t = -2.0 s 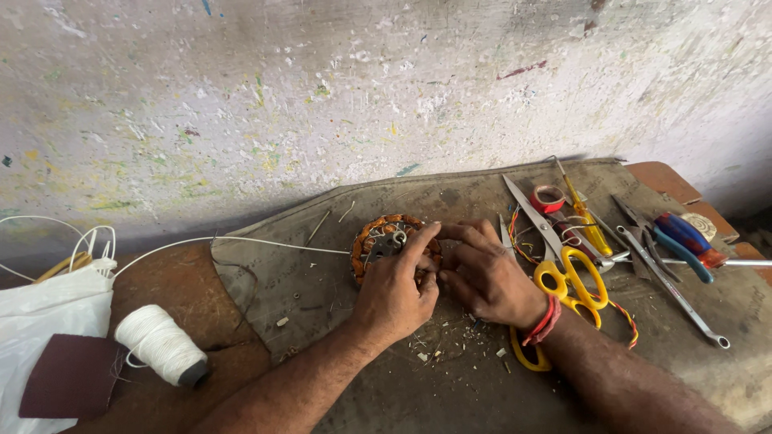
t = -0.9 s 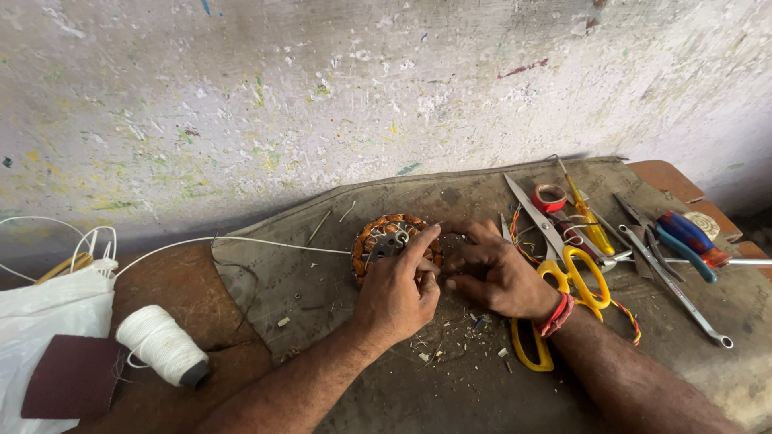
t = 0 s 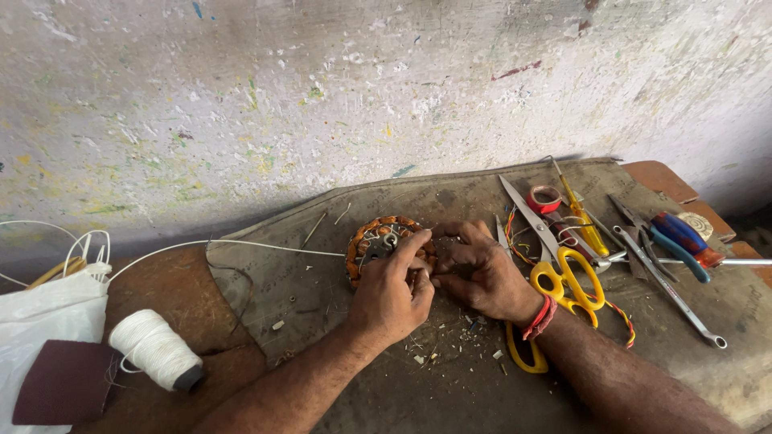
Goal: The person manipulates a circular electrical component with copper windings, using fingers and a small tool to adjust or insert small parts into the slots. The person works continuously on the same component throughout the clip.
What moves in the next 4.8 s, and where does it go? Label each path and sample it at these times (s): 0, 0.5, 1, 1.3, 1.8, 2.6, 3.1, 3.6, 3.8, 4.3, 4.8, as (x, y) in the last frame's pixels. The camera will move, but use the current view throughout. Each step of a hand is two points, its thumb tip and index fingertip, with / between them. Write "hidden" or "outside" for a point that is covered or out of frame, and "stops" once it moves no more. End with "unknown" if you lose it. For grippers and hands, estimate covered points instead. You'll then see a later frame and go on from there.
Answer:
round stator with copper windings: (387, 251) (388, 251) (389, 251) (390, 250) (390, 251) (390, 252) (393, 254) (399, 255) (401, 254) (395, 256) (411, 257)
left hand: (425, 275)/(426, 231) (423, 277)/(425, 232) (423, 280)/(427, 234) (422, 281)/(428, 235) (421, 278)/(425, 233) (439, 278)/(428, 235) (433, 285)/(450, 245) (441, 289)/(458, 251) (433, 288)/(465, 260) (436, 300)/(468, 263) (385, 260)/(392, 230)
right hand: (439, 283)/(443, 270) (440, 288)/(437, 276) (445, 282)/(438, 274) (442, 287)/(433, 276) (441, 290)/(431, 273) (456, 288)/(448, 275) (457, 286)/(449, 274) (461, 285)/(455, 272) (459, 284)/(459, 276) (468, 285)/(456, 272) (462, 290)/(457, 276)

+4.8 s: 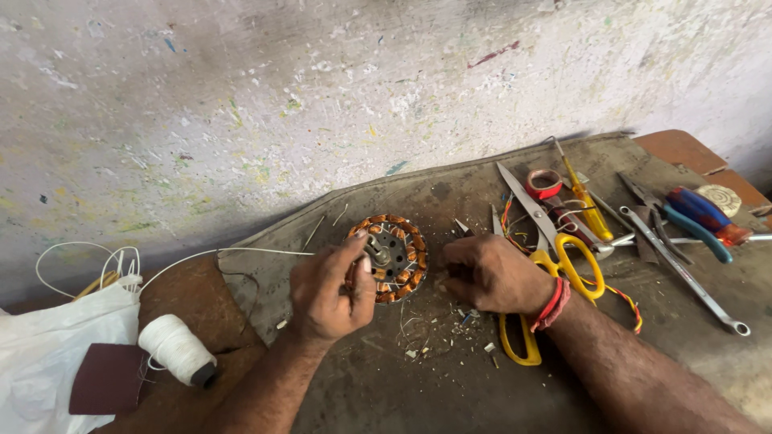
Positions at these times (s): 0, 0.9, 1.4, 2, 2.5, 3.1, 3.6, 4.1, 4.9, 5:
round stator with copper windings: (386, 257) (379, 259) (374, 265) (370, 267) (375, 262) (369, 264) (360, 259) (372, 256) stops
left hand: (363, 260)/(364, 233) (385, 255)/(376, 236) (388, 258)/(370, 240) (372, 248)/(367, 225) (375, 253)/(365, 233) (367, 255)/(353, 227) (405, 283)/(407, 252) (415, 287)/(418, 234) stops
right hand: (450, 286)/(444, 272) (431, 333)/(409, 306) (428, 351)/(421, 333) (489, 294)/(489, 289) (455, 255)/(448, 230) (439, 304)/(430, 276) (428, 286)/(421, 279) (424, 291)/(430, 284) (515, 213)/(519, 183) (523, 206)/(519, 183)

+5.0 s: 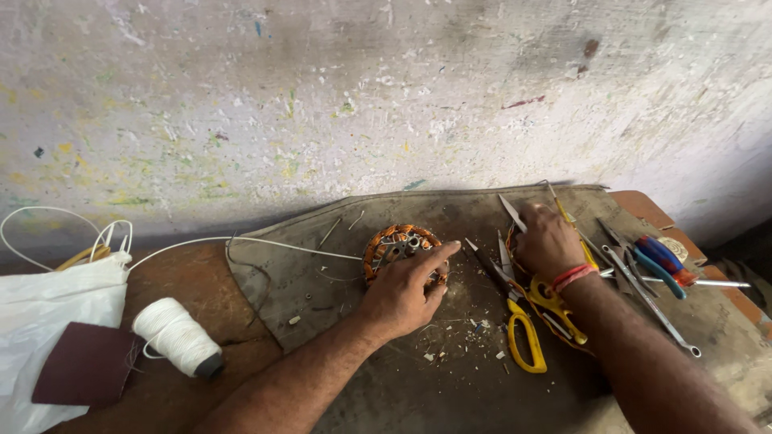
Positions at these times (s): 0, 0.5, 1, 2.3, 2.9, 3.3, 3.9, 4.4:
large yellow-handled scissors with silver blades: (543, 259) (579, 243) (577, 261) (587, 277) stops
right hand: (525, 232)/(522, 212) (569, 214)/(570, 195) (568, 243)/(562, 229) (469, 297)/(473, 284) (453, 303)/(457, 291) (456, 282)/(458, 282) (456, 285)/(457, 284) (458, 288)/(454, 280)

